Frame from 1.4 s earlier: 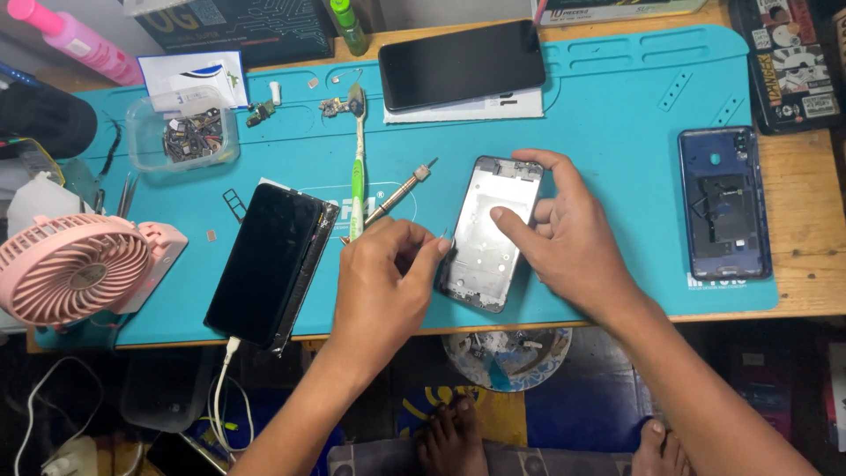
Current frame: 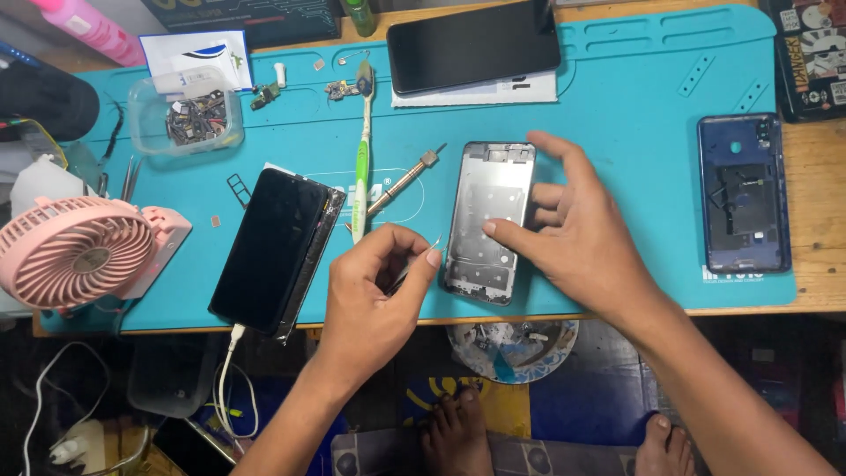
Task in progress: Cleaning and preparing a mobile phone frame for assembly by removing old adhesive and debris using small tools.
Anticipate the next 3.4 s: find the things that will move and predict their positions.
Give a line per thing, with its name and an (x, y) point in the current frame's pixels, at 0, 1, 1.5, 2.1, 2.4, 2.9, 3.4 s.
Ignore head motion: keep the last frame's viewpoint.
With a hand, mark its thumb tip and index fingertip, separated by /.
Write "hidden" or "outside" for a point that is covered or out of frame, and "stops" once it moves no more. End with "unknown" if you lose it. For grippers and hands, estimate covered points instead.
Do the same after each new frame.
silver phone frame: (489, 222) (511, 225) (514, 233) stops
small thin metal scraping tool: (411, 266) (445, 274) (446, 280) stops
left hand: (435, 252)/(428, 269) (458, 267)/(454, 266) (465, 277)/(457, 279) stops
right hand: (488, 224)/(524, 136) (508, 213)/(522, 147) (510, 221)/(527, 151) (512, 223)/(527, 151) (511, 224)/(528, 154) (511, 222)/(533, 156) (512, 222)/(538, 157)

